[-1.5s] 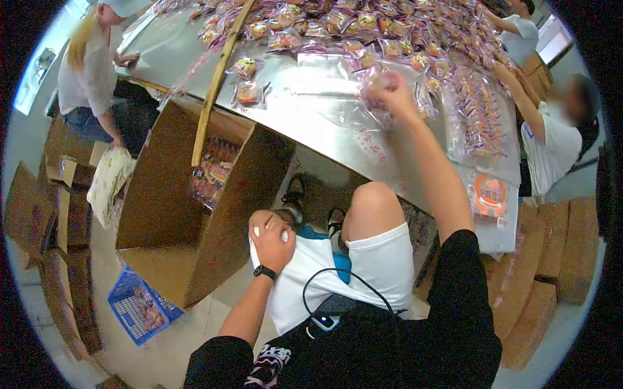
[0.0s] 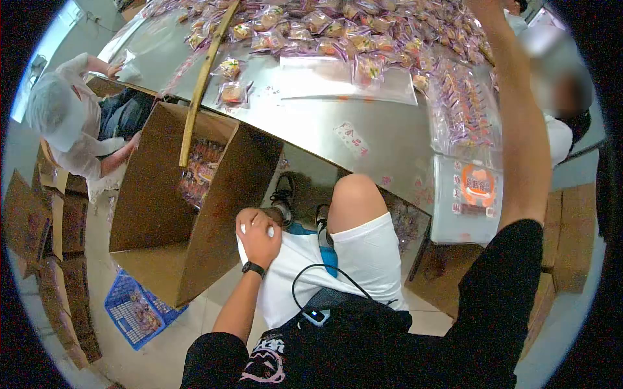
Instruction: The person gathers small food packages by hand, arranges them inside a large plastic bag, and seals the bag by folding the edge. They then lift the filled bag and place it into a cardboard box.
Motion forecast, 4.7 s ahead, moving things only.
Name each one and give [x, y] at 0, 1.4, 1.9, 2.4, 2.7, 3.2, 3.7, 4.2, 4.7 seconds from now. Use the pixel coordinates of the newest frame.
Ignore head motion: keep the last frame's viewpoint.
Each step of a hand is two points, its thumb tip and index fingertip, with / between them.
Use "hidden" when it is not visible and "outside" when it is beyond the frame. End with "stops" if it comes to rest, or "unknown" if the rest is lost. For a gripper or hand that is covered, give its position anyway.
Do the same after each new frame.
large clear printed plastic bag: hidden [337, 163] [339, 174] [363, 156] [377, 111] [339, 136] [416, 105] [346, 144] [361, 136]
left hand: [275, 224]/[272, 223] [301, 138]/[302, 134] [386, 208]/[380, 176] [309, 132]/[308, 123] [324, 133]/[324, 121] [368, 168]/[379, 159] [373, 220]/[388, 222] [331, 199]/[338, 186] [319, 154]/[313, 124]
right hand: outside [388, 211]/[391, 204] [392, 222]/[397, 219] [406, 210]/[412, 206] [399, 182]/[412, 165] [347, 171]/[350, 142] [368, 112]/[383, 84] [353, 156]/[358, 120] [353, 193]/[350, 162]

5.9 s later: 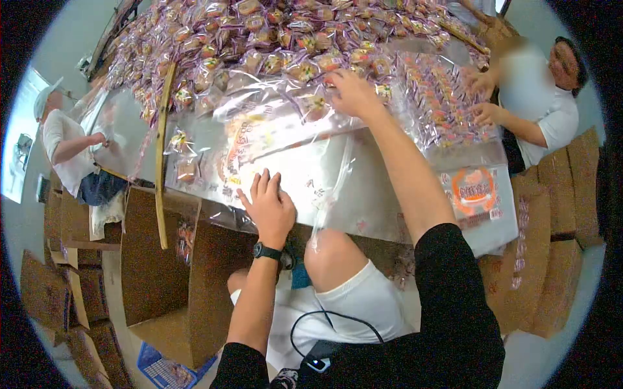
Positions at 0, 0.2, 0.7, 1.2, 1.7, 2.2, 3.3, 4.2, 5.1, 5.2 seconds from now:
large clear printed plastic bag: [277, 136] [276, 136] [270, 142] [259, 140] [263, 140] [263, 144] [240, 149] [254, 175] [198, 184] [216, 176]
small purple-wrapped pastry: hidden hidden hidden hidden hidden hidden hidden [396, 147] [274, 71] [305, 93]
left hand: [276, 192]/[277, 177] [250, 190]/[254, 181] [247, 187]/[251, 182] [247, 186]/[252, 183] [250, 187]/[255, 185] [249, 186]/[255, 188] [249, 181]/[245, 175] [242, 156]/[239, 152] [386, 243]/[375, 229] [431, 225]/[423, 207]
right hand: [339, 92]/[332, 72] [336, 90]/[324, 71] [311, 107]/[301, 83] [291, 94]/[293, 52] [293, 84]/[293, 49] [299, 80]/[293, 52] [426, 134]/[426, 108] [390, 150]/[383, 129] [290, 79]/[286, 21] [307, 82]/[285, 26]

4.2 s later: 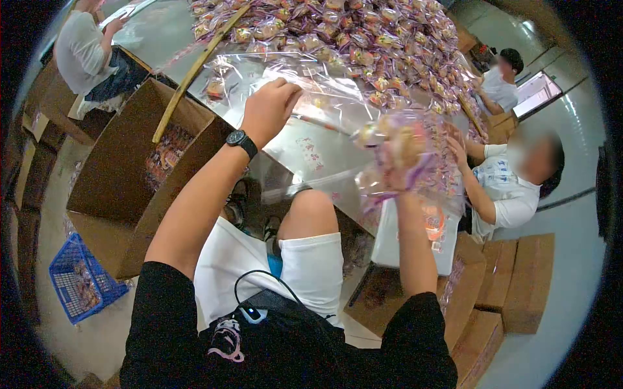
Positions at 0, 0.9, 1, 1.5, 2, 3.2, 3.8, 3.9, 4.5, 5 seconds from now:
large clear printed plastic bag: [297, 112] [360, 73] [360, 77] [370, 126] [375, 149] [337, 149] [335, 157] [335, 158] [330, 157] [340, 158]
small purple-wrapped pastry: [394, 146] [355, 60] [362, 82] [343, 113] [350, 129] [332, 148] [312, 130] [313, 128] [305, 133] [305, 131]
left hand: [299, 95]/[297, 92] [420, 128]/[423, 115] [434, 130]/[435, 119] [364, 201]/[357, 168] [352, 198]/[351, 185] [274, 103]/[271, 102] [287, 115]/[285, 121] [289, 114]/[288, 121] [290, 115]/[273, 103] [330, 142]/[338, 135]
right hand: [391, 144]/[390, 132] [361, 70]/[381, 39] [368, 77]/[378, 41] [352, 118]/[366, 91] [362, 140]/[379, 125] [331, 156]/[344, 144] [304, 139]/[319, 121] [304, 140]/[319, 121] [302, 145]/[313, 126] [316, 139]/[315, 124]

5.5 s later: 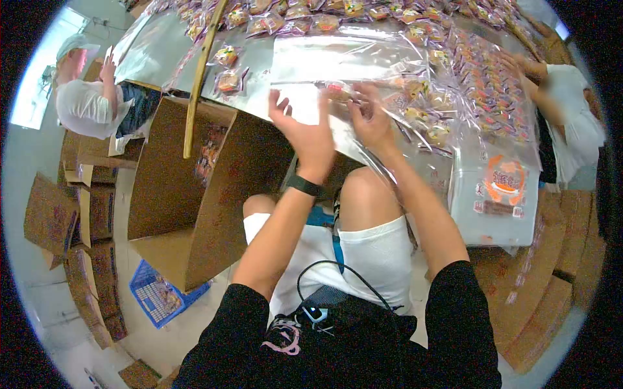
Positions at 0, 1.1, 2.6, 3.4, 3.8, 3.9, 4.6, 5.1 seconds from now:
large clear printed plastic bag: [385, 122] [375, 119] [385, 121] [371, 122] [369, 126] [371, 123] [370, 119] [367, 119]
small purple-wrapped pastry: [339, 97] [353, 94] [314, 90] [311, 93] [307, 100] stops
small purple-wrapped pastry: [417, 117] [417, 117] [417, 117] [417, 117] [417, 117] [401, 118] [319, 82] [299, 105]
left hand: [330, 98]/[282, 90] [309, 92]/[298, 88] [361, 116]/[364, 105] [311, 96]/[289, 89] [283, 83]/[279, 86] [281, 80]/[278, 87] [283, 83]/[280, 89] [276, 82]/[276, 87]
right hand: [347, 105]/[352, 88] [341, 99]/[356, 78] [337, 108]/[332, 97] [336, 101]/[330, 88] [398, 128]/[411, 100] [404, 135]/[421, 101] [335, 89]/[351, 69] [323, 113]/[318, 85]

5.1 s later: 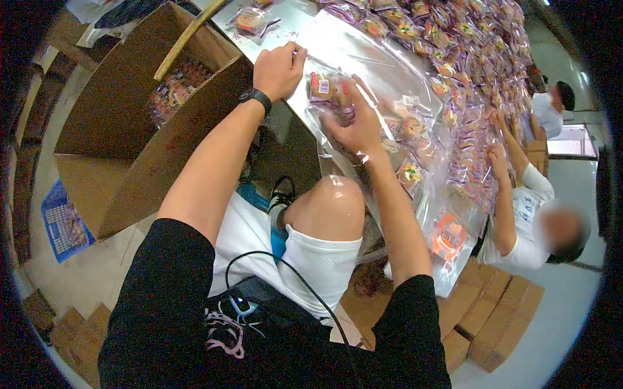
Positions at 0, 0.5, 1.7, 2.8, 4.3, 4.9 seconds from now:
right hand: [333, 108]/[348, 81] [335, 94]/[344, 72] [337, 95]/[344, 79] [323, 102]/[355, 74] [319, 103]/[354, 76] [392, 133]/[420, 120]

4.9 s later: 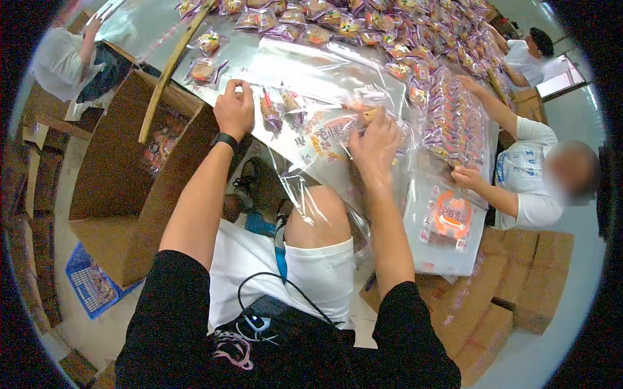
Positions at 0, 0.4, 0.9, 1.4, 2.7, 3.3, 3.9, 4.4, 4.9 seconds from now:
small purple-wrapped pastry: [370, 118] [336, 129] [319, 106] [314, 105] [300, 104] stops
small purple-wrapped pastry: [385, 159] [385, 159] [385, 159] [385, 159] [384, 152] [354, 108] [346, 101] [322, 92] [321, 91]
right hand: [354, 129]/[377, 108] [338, 136]/[346, 110] [334, 102]/[348, 93] [317, 116]/[331, 96] [361, 172]/[380, 146] [344, 124]/[349, 98] [342, 109]/[357, 94] [318, 112]/[335, 93] [309, 116]/[325, 101]

